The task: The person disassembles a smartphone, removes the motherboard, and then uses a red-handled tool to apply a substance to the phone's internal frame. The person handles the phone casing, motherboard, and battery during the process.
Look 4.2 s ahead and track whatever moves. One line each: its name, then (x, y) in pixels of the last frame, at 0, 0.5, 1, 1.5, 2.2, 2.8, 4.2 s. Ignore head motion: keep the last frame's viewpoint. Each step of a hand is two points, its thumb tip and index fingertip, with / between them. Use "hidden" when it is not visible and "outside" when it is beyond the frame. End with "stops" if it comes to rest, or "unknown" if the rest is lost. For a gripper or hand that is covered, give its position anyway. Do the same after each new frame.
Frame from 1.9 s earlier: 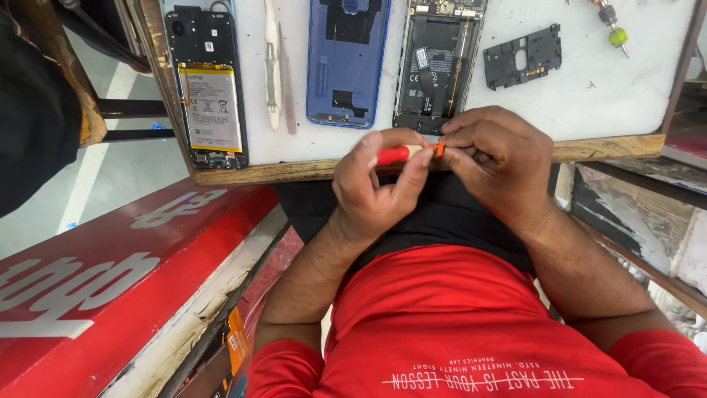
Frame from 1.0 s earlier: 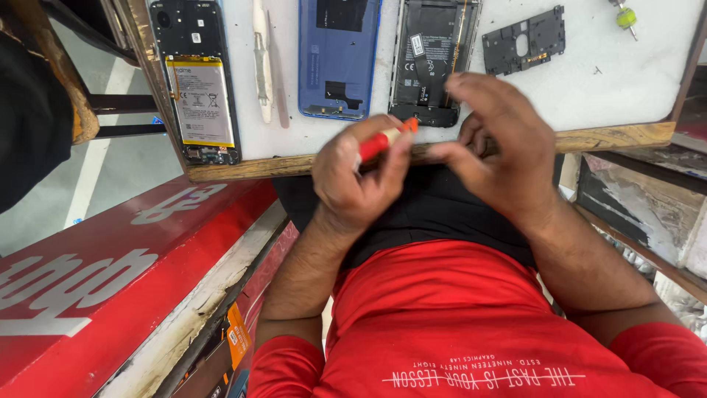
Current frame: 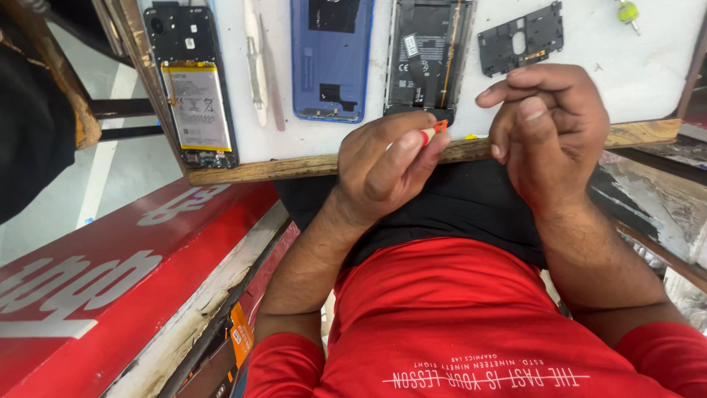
red and white screwdriver with orange tip: (425, 136) (425, 141) (437, 143) (454, 128) (471, 123) (468, 112) (474, 123)
left hand: (447, 137)/(417, 126) (449, 140)/(417, 139) (465, 153)/(466, 147) (467, 142)/(505, 131) (475, 135)/(518, 120) (480, 134)/(513, 121) (480, 126)/(521, 124)
right hand: (536, 104)/(519, 84) (530, 104)/(515, 87) (530, 103)/(518, 82) (528, 99)/(517, 82) (507, 80)/(507, 59) (494, 69)/(493, 24) (499, 88)/(493, 53)

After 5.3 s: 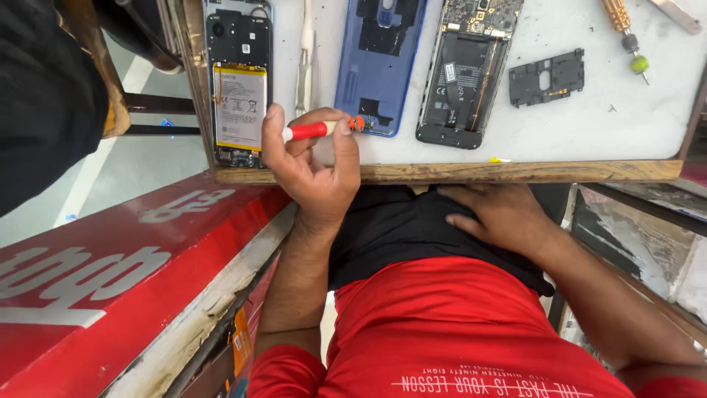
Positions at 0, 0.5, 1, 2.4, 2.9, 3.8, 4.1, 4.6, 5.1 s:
red and white screwdriver with orange tip: (320, 129) (320, 124) (317, 124) (389, 128) (425, 147) (445, 131) (446, 131) (446, 144) (465, 151)
left hand: (345, 123)/(279, 104) (341, 118)/(277, 101) (344, 120)/(275, 103) (412, 137)/(359, 95) (443, 148)/(447, 138) (448, 156)/(480, 139) (460, 151)/(489, 135) (460, 160)/(493, 151) (472, 162)/(508, 161)
right hand: (455, 217)/(452, 187) (446, 181)/(453, 151) (442, 202)/(438, 176) (456, 170)/(450, 158) (455, 167)/(453, 154) (456, 164)/(455, 147) (455, 164)/(456, 146) (456, 165)/(455, 145) (460, 168)/(460, 147)

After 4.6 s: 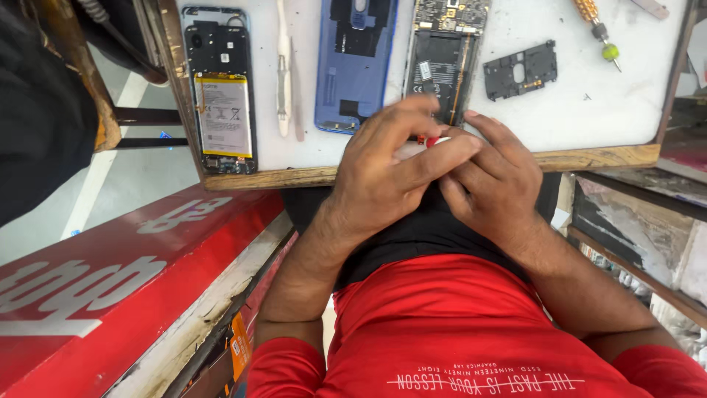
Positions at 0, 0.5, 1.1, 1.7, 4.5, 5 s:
red and white screwdriver with orange tip: (432, 142) (451, 148) (441, 147) (226, 58) hidden hidden
left hand: (447, 157)/(477, 146) (460, 159)/(493, 155) (454, 152)/(488, 149) (259, 41)/(242, 19) outside unknown

